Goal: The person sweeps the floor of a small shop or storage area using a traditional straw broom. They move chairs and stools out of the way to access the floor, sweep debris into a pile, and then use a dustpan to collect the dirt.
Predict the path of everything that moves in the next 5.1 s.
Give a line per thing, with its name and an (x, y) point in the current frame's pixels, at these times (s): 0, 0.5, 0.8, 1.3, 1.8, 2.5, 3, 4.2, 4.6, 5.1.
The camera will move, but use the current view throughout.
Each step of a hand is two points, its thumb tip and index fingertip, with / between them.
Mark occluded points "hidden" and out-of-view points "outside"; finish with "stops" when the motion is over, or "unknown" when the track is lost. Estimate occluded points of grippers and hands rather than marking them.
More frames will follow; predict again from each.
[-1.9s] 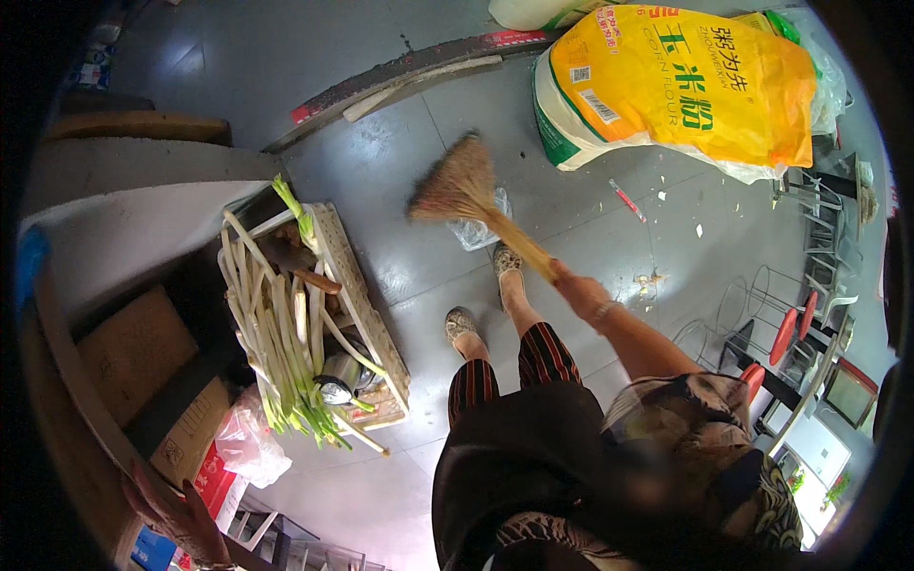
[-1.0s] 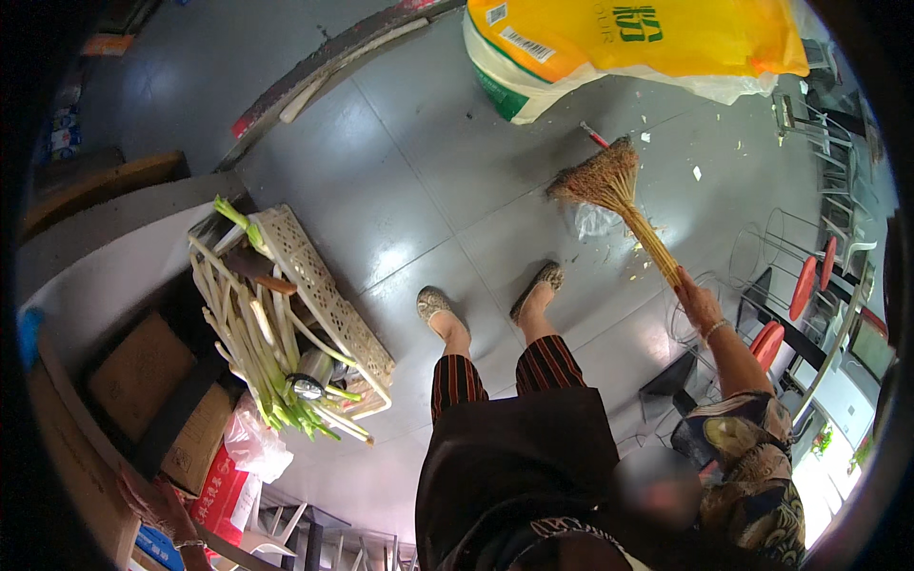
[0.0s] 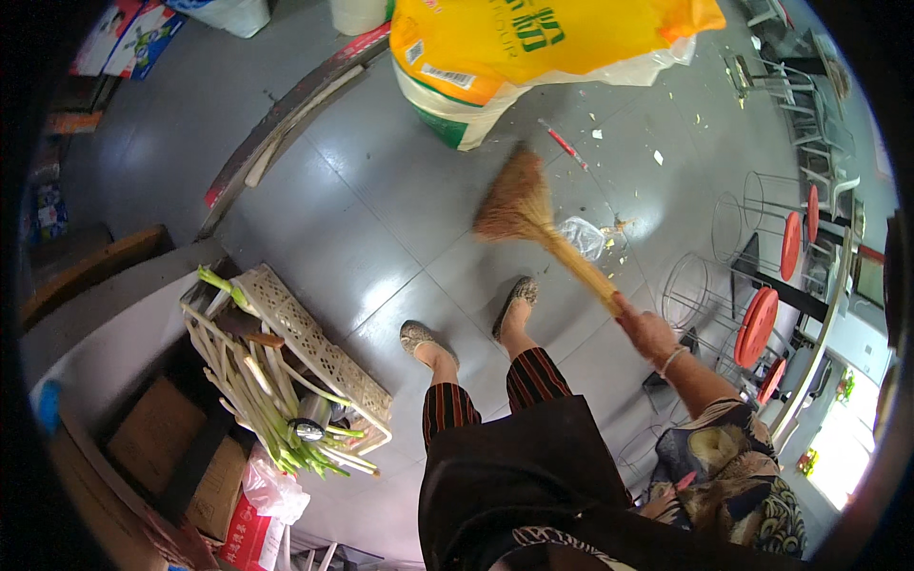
straw broom: (548, 237) (613, 186) (566, 165) (632, 133) (658, 136) (564, 140) (571, 138) (574, 144) (583, 157) (613, 163)
left hand: (181, 516)/(147, 512) (273, 502)/(234, 495) (404, 479)/(370, 446) (397, 465)/(360, 431) (425, 312)/(393, 263) (324, 184)/(317, 175) (327, 191)/(315, 181) (335, 199)/(313, 197) (327, 195)/(307, 193) (332, 208)/(311, 207)
right hand: (615, 321)/(614, 293) (657, 259)/(656, 242) (628, 226)/(623, 210) (664, 209)/(661, 194) (667, 203)/(658, 199) (543, 205)/(530, 193) (553, 214)/(535, 205) (565, 207)/(541, 204) (577, 224)/(555, 219) (594, 234)/(576, 227)

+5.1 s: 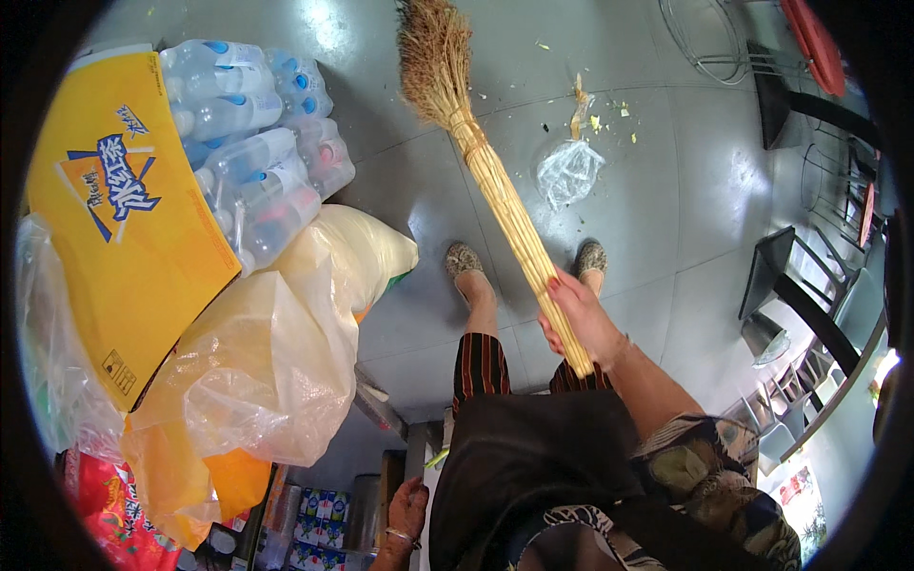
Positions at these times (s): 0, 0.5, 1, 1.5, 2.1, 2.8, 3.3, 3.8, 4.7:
straw broom: (477, 154) (424, 144) (425, 201) (427, 138) (607, 349) (546, 209) (473, 75) (544, 212) (478, 127)
crumpled clear plastic bag: (568, 173) (568, 173) (568, 173) (568, 173) (568, 173) (523, 94) (481, 68) outside outside
long red wrapper: (453, 65) (453, 65) (453, 65) (453, 65) (453, 65) (453, 65) outside outside outside
left hand: (425, 488)/(420, 480) (428, 490)/(424, 483) (430, 492)/(426, 484) (425, 487)/(422, 478) (397, 465)/(396, 456) (402, 464)/(403, 457) (393, 466)/(398, 460) (399, 468)/(396, 453) (390, 462)/(390, 442)
right hand: (551, 294)/(537, 279) (496, 259)/(485, 246) (501, 293)/(496, 314) (496, 254)/(484, 245) (617, 443)/(630, 418) (587, 315)/(583, 299) (510, 183)/(508, 163) (577, 380)/(590, 340) (518, 267)/(525, 270)

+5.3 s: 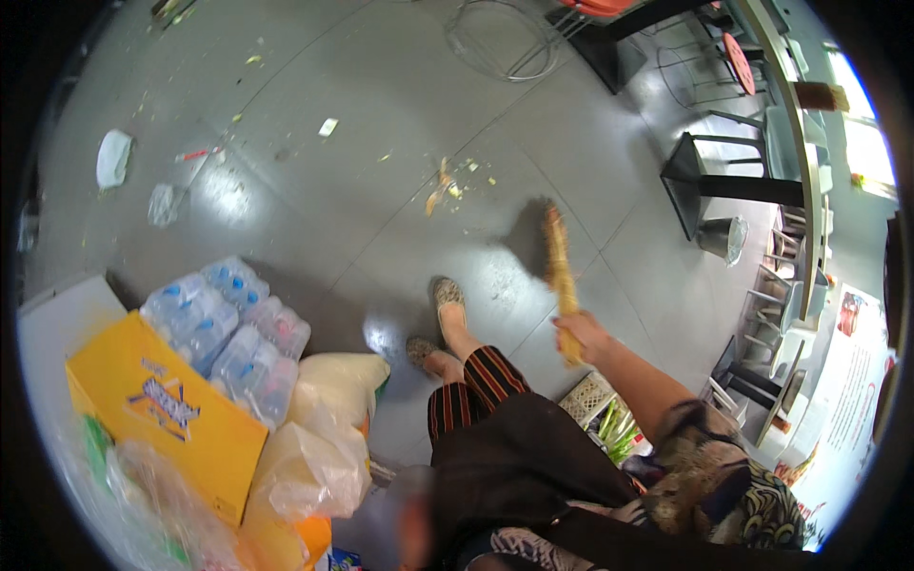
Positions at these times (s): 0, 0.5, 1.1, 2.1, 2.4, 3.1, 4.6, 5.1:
straw broom: (561, 274) (355, 157) (291, 162) (397, 131) (588, 165) (466, 211) (640, 316) (637, 300)
left hand: (426, 513)/(421, 499) (391, 465)/(379, 453) (342, 436)/(327, 418) (310, 400)/(296, 380) (305, 386)/(296, 365) (318, 362)/(310, 342) (435, 364)/(421, 347) (398, 395)/(386, 378)
right hand: (545, 326)/(550, 325) (373, 243)/(380, 220) (318, 239)/(324, 218) (411, 208)/(414, 187) (571, 251)/(591, 234) (476, 294)/(477, 262) (622, 357)/(618, 351) (603, 333)/(620, 324)

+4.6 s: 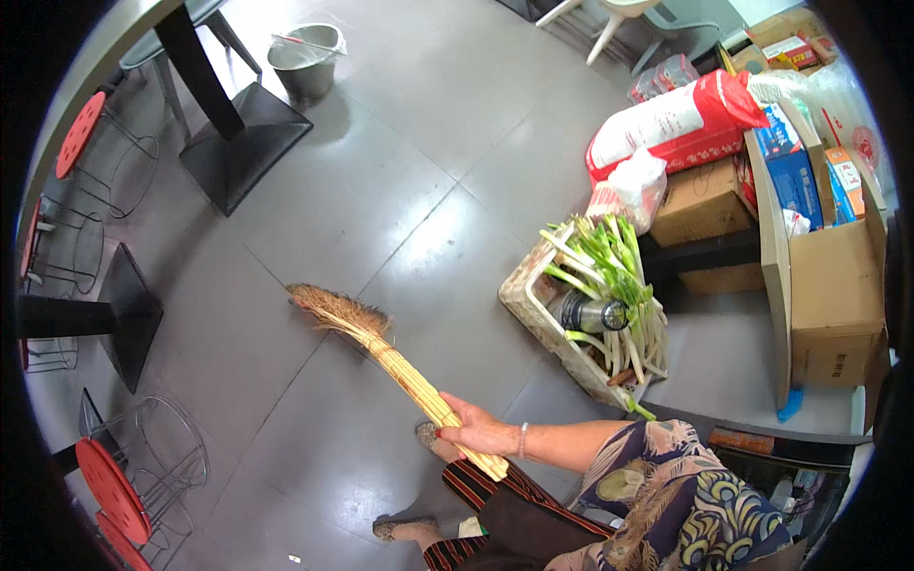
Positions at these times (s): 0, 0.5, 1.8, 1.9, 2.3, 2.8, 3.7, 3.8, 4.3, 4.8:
straw broom: (388, 358) (376, 317) outside outside outside outside outside outside outside outside
left hand: (443, 564)/(434, 560) outside outside outside outside outside outside outside outside outside
right hand: (441, 430)/(443, 388) (421, 392)/(412, 346) outside outside outside outside outside outside outside outside

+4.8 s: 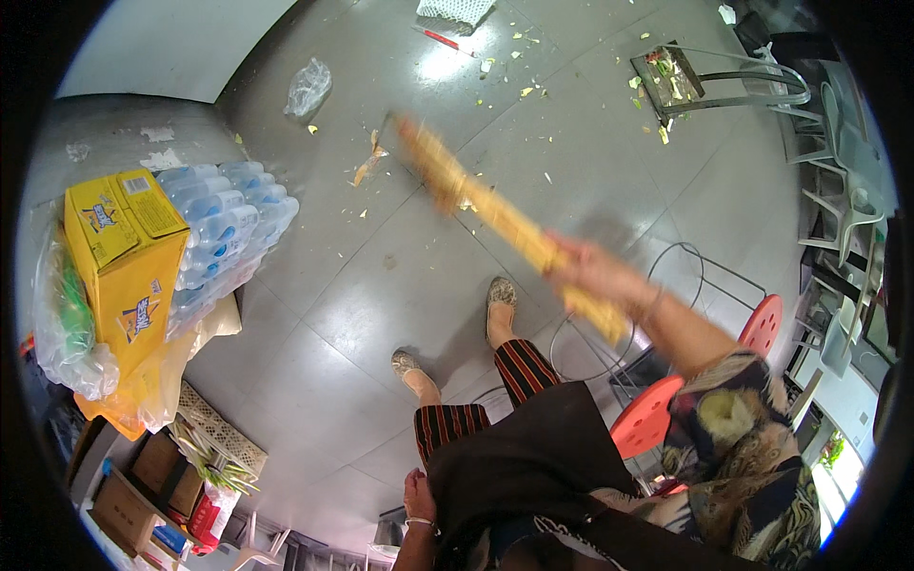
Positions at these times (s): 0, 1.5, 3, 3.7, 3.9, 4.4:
straw broom: (483, 200) (398, 204) (326, 223) (297, 162) (317, 94) (261, 138)
crumpled clear plastic bag: (307, 89) (307, 89) (307, 89) (307, 89) (326, 55) outside
left hand: (418, 475)/(416, 468) (407, 469)/(409, 461) (420, 433)/(422, 424) (353, 386)/(333, 369) (244, 334)/(215, 309) (116, 252)/(104, 233)
right hand: (547, 274)/(537, 236) (462, 277)/(467, 257) (372, 239)/(379, 230) (340, 170)/(347, 168) (356, 107)/(373, 106) (297, 135)/(315, 127)

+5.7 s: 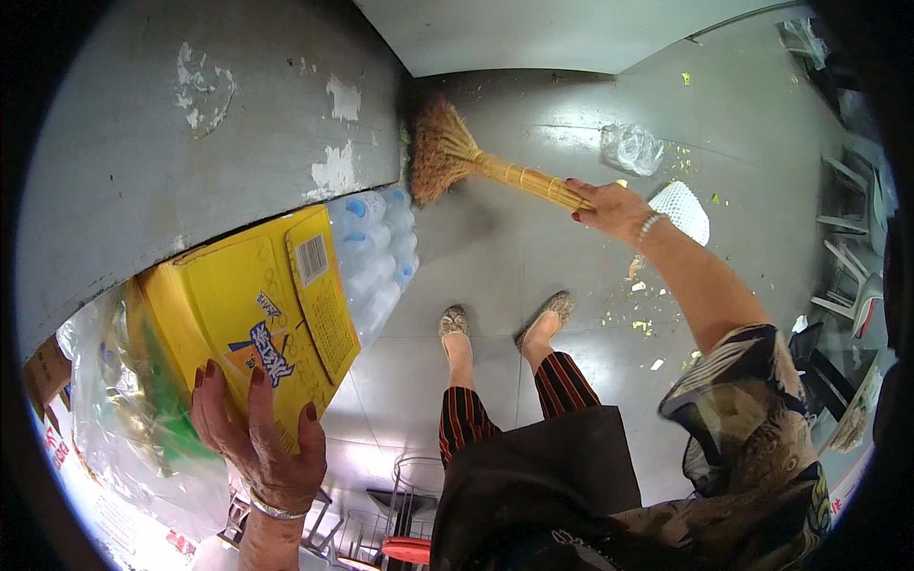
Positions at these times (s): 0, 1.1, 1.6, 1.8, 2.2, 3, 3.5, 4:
straw broom: (486, 164) (593, 173) (596, 146) (633, 191) (485, 145) (501, 208) (675, 212) (707, 230)
crumpled clear plastic bag: (631, 148) (631, 148) (631, 148) (655, 153) (671, 158) (671, 158) (717, 157) (764, 130)
left hand: (295, 410)/(255, 373) (293, 415)/(255, 378) (281, 413)/(244, 373) (285, 410)/(254, 371) (284, 412)/(252, 372) (283, 407)/(256, 366) (278, 401)/(248, 359) (288, 393)/(238, 341)
right hand: (575, 219)/(570, 187) (638, 280)/(641, 256) (630, 228)/(631, 214) (659, 297)/(666, 275) (562, 197)/(560, 171) (584, 273)/(583, 245) (705, 314)/(716, 289) (709, 328)/(720, 308)

